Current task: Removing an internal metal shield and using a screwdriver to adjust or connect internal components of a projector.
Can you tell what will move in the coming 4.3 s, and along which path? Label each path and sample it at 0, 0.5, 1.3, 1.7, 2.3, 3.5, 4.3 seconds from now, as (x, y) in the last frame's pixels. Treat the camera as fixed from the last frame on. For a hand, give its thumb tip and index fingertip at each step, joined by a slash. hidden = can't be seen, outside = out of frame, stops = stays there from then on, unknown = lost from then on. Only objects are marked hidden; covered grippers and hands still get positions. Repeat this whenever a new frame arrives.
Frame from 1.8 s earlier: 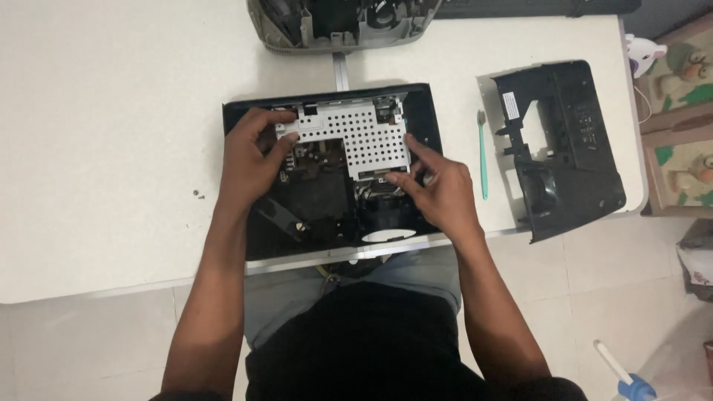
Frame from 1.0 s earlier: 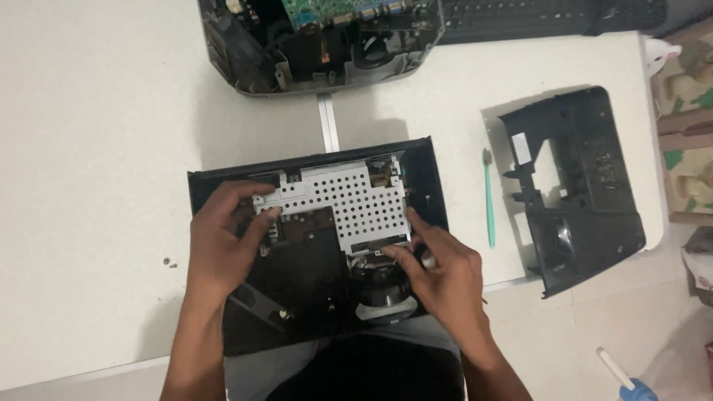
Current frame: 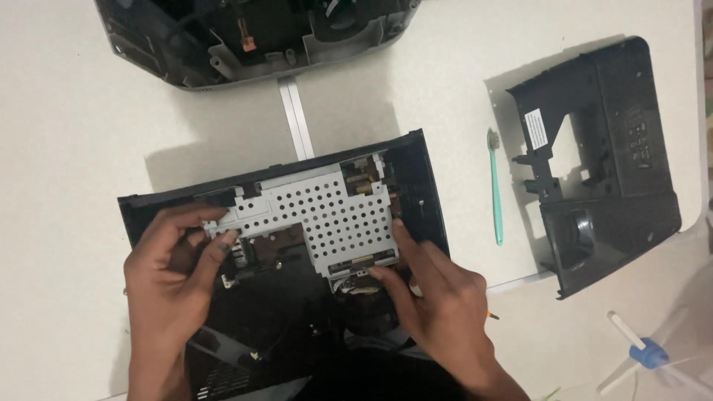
perforated metal shield: (323, 216) (326, 216) (331, 222) (324, 233) (330, 229) (319, 219) (320, 220)
open black projector body: (287, 263) (295, 259) (303, 254) (304, 258) (308, 249) (307, 239) (305, 240)
left hand: (229, 234)/(223, 216) (237, 234)/(232, 203) (339, 262)/(335, 221) (349, 284)/(341, 231) (353, 290)/(317, 221) (310, 264)/(293, 208) (256, 213)/(232, 199)
right hand: (375, 269)/(396, 225) (382, 266)/(397, 222) (392, 264)/(393, 232) (399, 262)/(394, 232) (374, 214)/(387, 194) (382, 204)/(385, 202) (382, 219)/(384, 231)

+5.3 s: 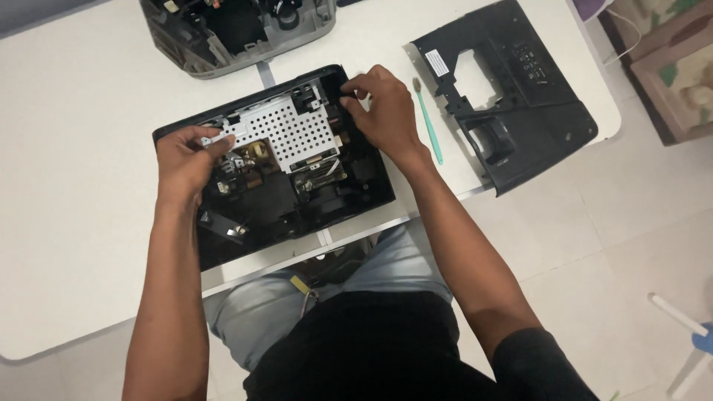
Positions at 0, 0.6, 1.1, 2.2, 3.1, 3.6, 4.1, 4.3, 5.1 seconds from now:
orange-handled screwdriver: hidden hidden (393, 127) (397, 145) (398, 139) (393, 142) (394, 142) stops
left hand: (234, 137)/(222, 133) (236, 145)/(225, 136) (235, 138)/(228, 134) (230, 134)/(231, 138) (218, 133)/(222, 154) (224, 136)/(231, 138) (226, 133)/(233, 134) (231, 131)/(234, 132) (235, 127)/(235, 128)
right hand: (343, 100)/(343, 89) (324, 110)/(323, 104) (322, 116)/(319, 110) (313, 110)/(324, 122) (311, 110)/(319, 106) (305, 110)/(317, 111) (307, 110)/(316, 108) (310, 108)/(319, 109) (319, 108)/(327, 113)

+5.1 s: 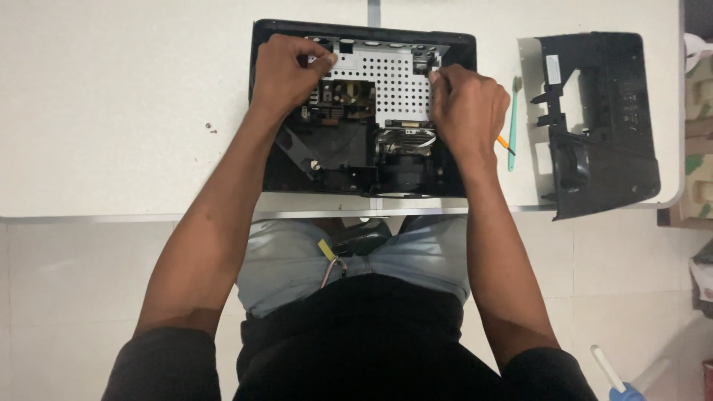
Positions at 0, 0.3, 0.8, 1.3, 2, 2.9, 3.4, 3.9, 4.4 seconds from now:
left hand: (335, 57)/(333, 58) (336, 57)/(333, 58) (329, 58)/(329, 61) (330, 56)/(325, 64) (329, 55)/(324, 64) (331, 55)/(330, 62) (288, 39)/(295, 3) (321, 52)/(301, 41) (322, 46)/(311, 39)

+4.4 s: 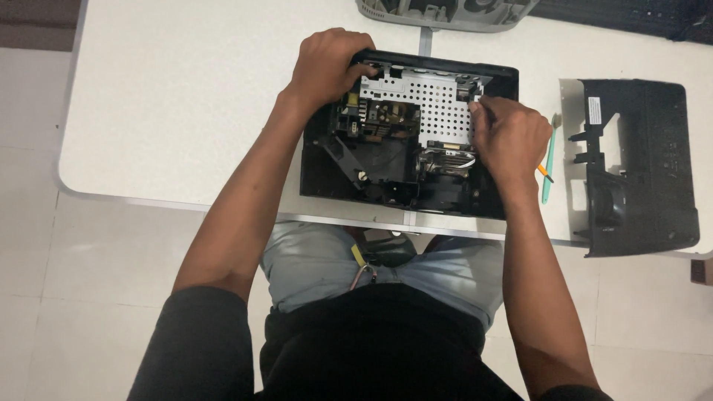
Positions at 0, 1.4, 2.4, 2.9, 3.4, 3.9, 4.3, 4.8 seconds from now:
perforated metal shield: (430, 104) (431, 103) (431, 101) (430, 101) (429, 101) (437, 97) (453, 78) outside
orange-handled screwdriver: (540, 168) (541, 168) (540, 165) (539, 168) (538, 169) (548, 194) (558, 218) (574, 259)
left hand: (376, 69)/(367, 62) (370, 68)/(359, 61) (372, 67)/(358, 59) (378, 59)/(368, 54) (373, 86)/(359, 89) (365, 77)/(362, 84) (375, 53)/(369, 58) (172, 40)/(176, 51)
right hand: (473, 102)/(480, 105) (472, 99)/(479, 102) (478, 105)/(479, 104) (477, 100)/(479, 97) (477, 108)/(479, 101) (485, 106)/(487, 98) (514, 93)/(521, 78) (607, 223)/(604, 192)

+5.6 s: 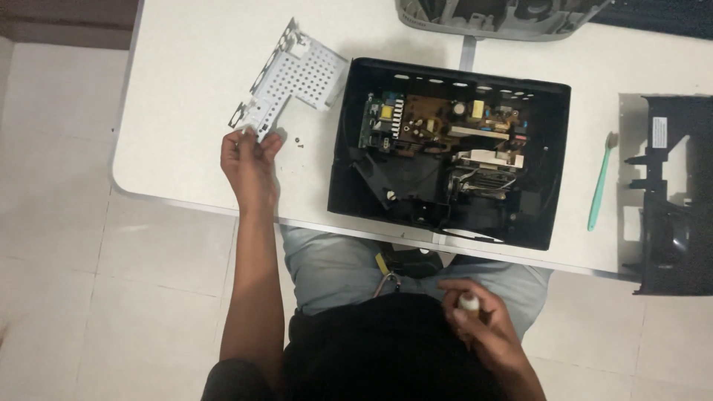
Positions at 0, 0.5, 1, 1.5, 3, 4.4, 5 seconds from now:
orange-handled screwdriver: (468, 305) (455, 303) (445, 286) (447, 281) (488, 213) (456, 194) (443, 191)
left hand: (248, 129)/(247, 142) (249, 142)/(243, 144) (352, 192)/(334, 176) (381, 229)/(384, 231) (380, 238)/(330, 166) (387, 217)/(350, 170) (388, 217)/(349, 170)
right hand: (453, 309)/(439, 286) (437, 309)/(427, 279) (440, 286)/(429, 267) (438, 276)/(428, 261) (557, 213)/(530, 232) (492, 174)/(478, 204) (446, 170)/(465, 183)

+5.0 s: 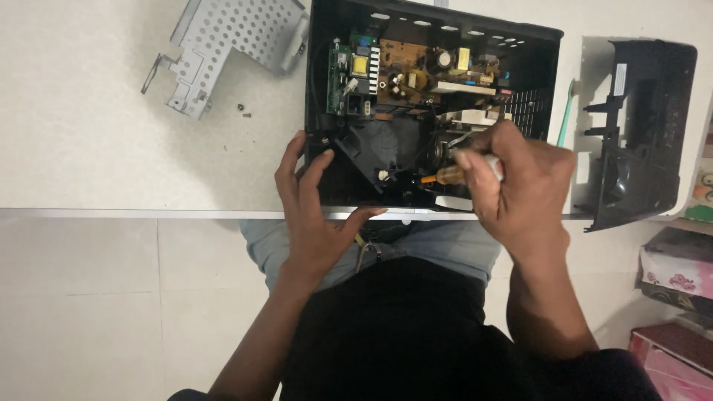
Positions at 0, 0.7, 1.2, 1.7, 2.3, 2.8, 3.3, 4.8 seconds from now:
open black projector body: (429, 111) (429, 111) (429, 111) (429, 111) (427, 114) (428, 126) (430, 128) (429, 117)
orange-handled screwdriver: (455, 174) (456, 186) (459, 195) (519, 265) (525, 240) (516, 244) (515, 250) (513, 257)
left hand: (382, 204)/(330, 152) (383, 203)/(331, 151) (377, 212)/(310, 152) (337, 201)/(295, 140) (349, 187)/(305, 131) (353, 202)/(305, 141) (354, 207)/(307, 144) (352, 193)/(308, 134)
right hand: (463, 151)/(477, 161) (460, 184)/(488, 179) (451, 193)/(467, 187) (533, 278)/(550, 268) (545, 244)/(556, 238) (539, 247)/(548, 241) (538, 253)/(548, 245) (537, 263)/(546, 252)

